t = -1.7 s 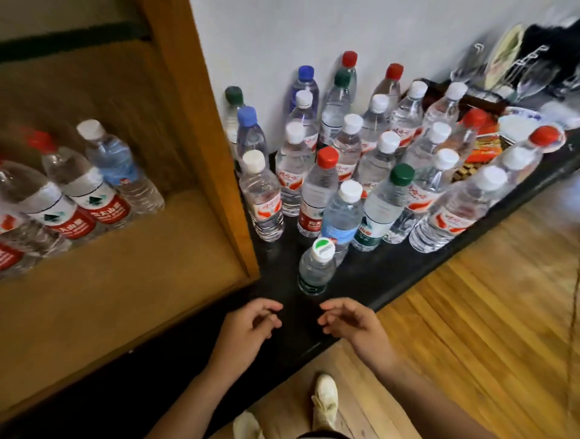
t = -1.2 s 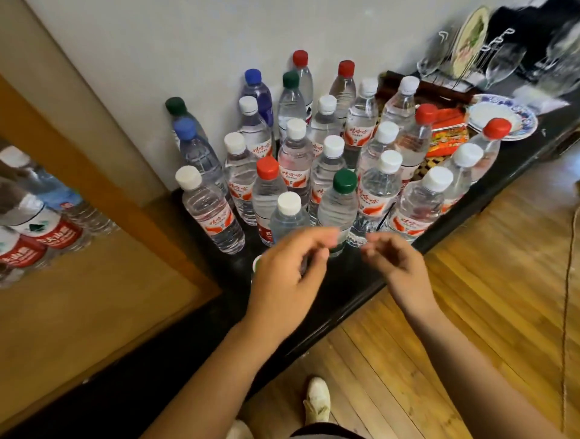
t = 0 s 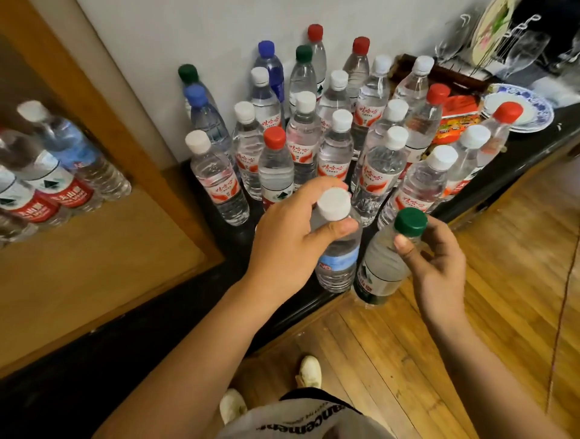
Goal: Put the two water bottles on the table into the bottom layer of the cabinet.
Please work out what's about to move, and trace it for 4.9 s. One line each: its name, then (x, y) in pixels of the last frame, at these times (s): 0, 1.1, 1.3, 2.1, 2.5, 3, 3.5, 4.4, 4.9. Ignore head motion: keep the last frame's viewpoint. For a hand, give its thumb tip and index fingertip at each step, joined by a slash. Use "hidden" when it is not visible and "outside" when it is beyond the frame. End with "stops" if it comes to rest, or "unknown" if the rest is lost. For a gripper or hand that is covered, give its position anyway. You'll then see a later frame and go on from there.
white-capped water bottle with blue label: (336, 246) outside outside outside outside outside outside outside outside
green-capped water bottle: (386, 261) (109, 222) (119, 217) (150, 205) (140, 165) (132, 142) (140, 140) (121, 139) (119, 137)
left hand: (357, 218)/(346, 183) outside outside (27, 277)/outside (30, 275)/outside (7, 286)/outside outside outside outside
right hand: (393, 237)/(402, 218) (61, 212)/(74, 182) (80, 197)/(91, 175) (117, 239)/(160, 207) (122, 200)/(151, 170) (117, 175)/(143, 148) (125, 172)/(149, 148) (113, 162)/(130, 155) (109, 165)/(132, 158)

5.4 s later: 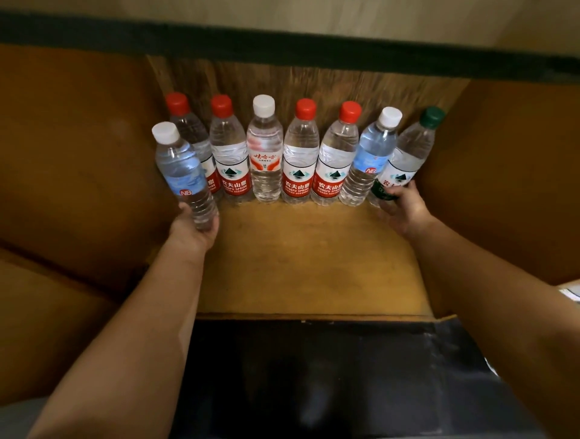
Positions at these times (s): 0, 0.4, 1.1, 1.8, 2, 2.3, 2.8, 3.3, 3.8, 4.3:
tall white-capped water bottle with red and white label: hidden hidden outside outside outside outside outside outside (287, 269) (254, 257)
white-capped water bottle with red and white label: hidden hidden outside outside outside outside outside outside (357, 297) (328, 271)
left hand: (188, 197)/(202, 201) (264, 236)/(272, 233) (512, 426)/(539, 431) outside outside outside outside outside/(532, 323) (306, 269)/(266, 233) (292, 265)/(230, 241)
right hand: (382, 193)/(396, 177) (384, 238)/(380, 220) outside outside outside outside outside outside (332, 317)/(363, 267) (315, 294)/(331, 247)

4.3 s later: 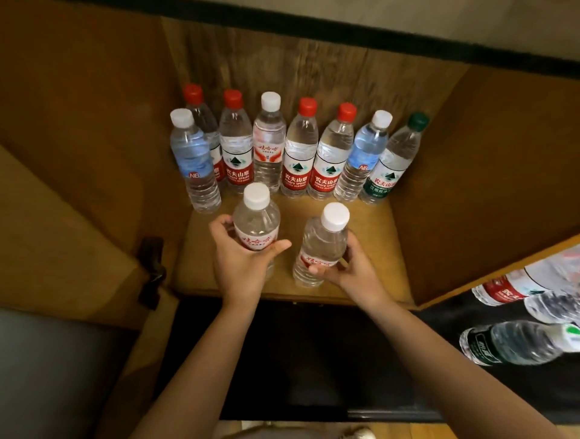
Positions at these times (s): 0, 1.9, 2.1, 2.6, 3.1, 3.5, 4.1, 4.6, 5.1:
tall white-capped water bottle with red and white label: (256, 228) (229, 162) stops
white-capped water bottle with red and white label: (321, 246) (264, 169) stops
left hand: (288, 241)/(234, 216) (232, 194)/(220, 195) (230, 197)/(221, 194) (243, 199)/(240, 187) (249, 211)/(237, 196) (304, 288)/(312, 281) (502, 406)/(521, 410) outside outside
right hand: (308, 271)/(324, 229) (262, 190)/(279, 173) (261, 186)/(279, 171) (260, 193)/(278, 171) (264, 207)/(287, 177) (356, 305)/(348, 292) outside outside outside

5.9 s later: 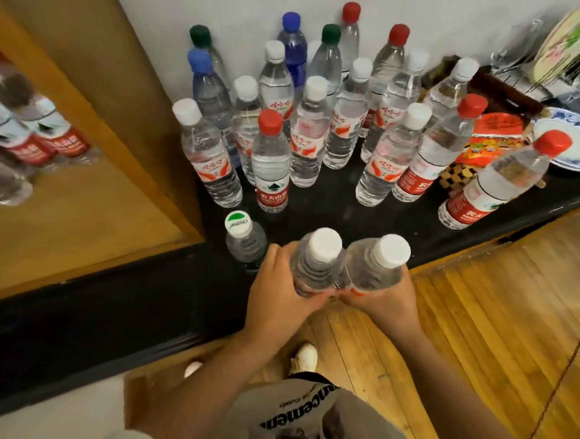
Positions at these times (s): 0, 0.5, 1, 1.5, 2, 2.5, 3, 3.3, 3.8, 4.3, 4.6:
white-capped water bottle with red and white label: (314, 265) (152, 320) outside outside (2, 223) (1, 201) outside outside outside stops
white-capped water bottle with red and white label: (370, 266) (211, 315) (6, 243) (69, 211) (65, 212) (41, 190) (31, 146) (23, 132) (1, 134) stops
left hand: (339, 291)/(313, 239) (179, 346)/(154, 296) (5, 262)/outside outside outside/(7, 252) outside/(15, 220) outside/(15, 174) outside outside outside outside
right hand: (330, 287)/(350, 259) (194, 350)/(199, 316) (9, 277)/(4, 225) (37, 248)/(80, 205) (54, 228)/(110, 213) (37, 201)/(74, 201) (36, 158)/(61, 161) (27, 141)/(50, 149) outside/(13, 79) outside outside

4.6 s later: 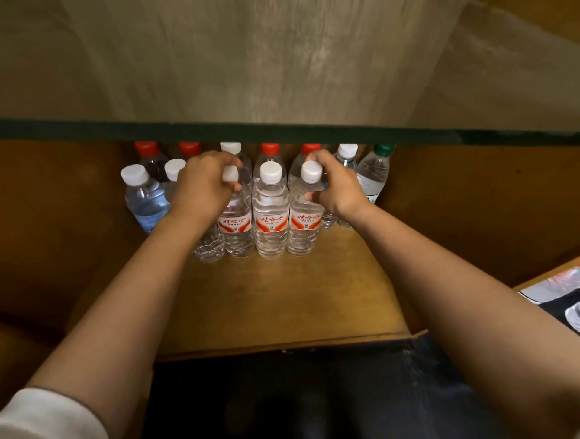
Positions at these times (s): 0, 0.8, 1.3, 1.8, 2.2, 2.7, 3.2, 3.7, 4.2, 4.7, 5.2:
left hand: (235, 184)/(239, 162) (277, 183)/(273, 154) (274, 179)/(275, 160) (311, 247)/(314, 209) (480, 357)/(494, 348) outside outside outside outside outside outside
right hand: (306, 195)/(305, 165) (301, 190)/(304, 165) (301, 190)/(311, 156) (351, 293)/(343, 259) (560, 409)/(533, 378) outside outside outside outside outside outside

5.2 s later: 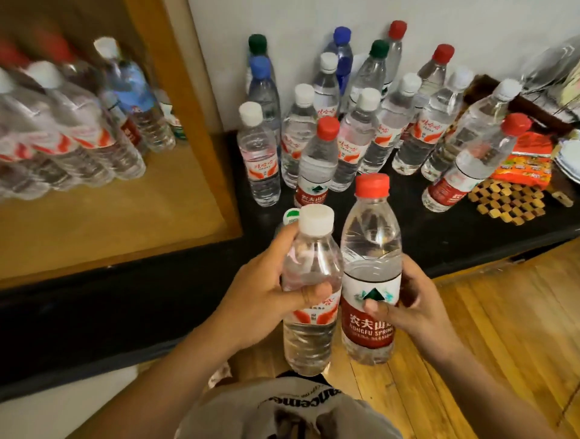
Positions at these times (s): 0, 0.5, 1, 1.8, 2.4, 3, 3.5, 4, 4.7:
white-capped water bottle with red and white label: (312, 291) (75, 237) (98, 179) (121, 184) (129, 152) (130, 114) (132, 118) (129, 120) hidden
red-capped water bottle with red label: (371, 272) (171, 227) (173, 179) (178, 179) (177, 157) (168, 113) stops
left hand: (338, 288)/(324, 219) (95, 233)/(78, 175) (119, 183)/(95, 148) (129, 208)/(112, 179) (137, 174)/(146, 172) (133, 131)/(152, 144) (138, 134)/(155, 146) (150, 170)/(160, 171) (253, 252)/(261, 238)
right hand: (367, 310)/(366, 255) (149, 270)/(172, 216) (164, 214)/(174, 170) (159, 212)/(191, 179) (166, 181)/(195, 160) (166, 134)/(189, 120) (165, 136)/(192, 122) (156, 167)/(179, 147) (339, 259)/(327, 249)

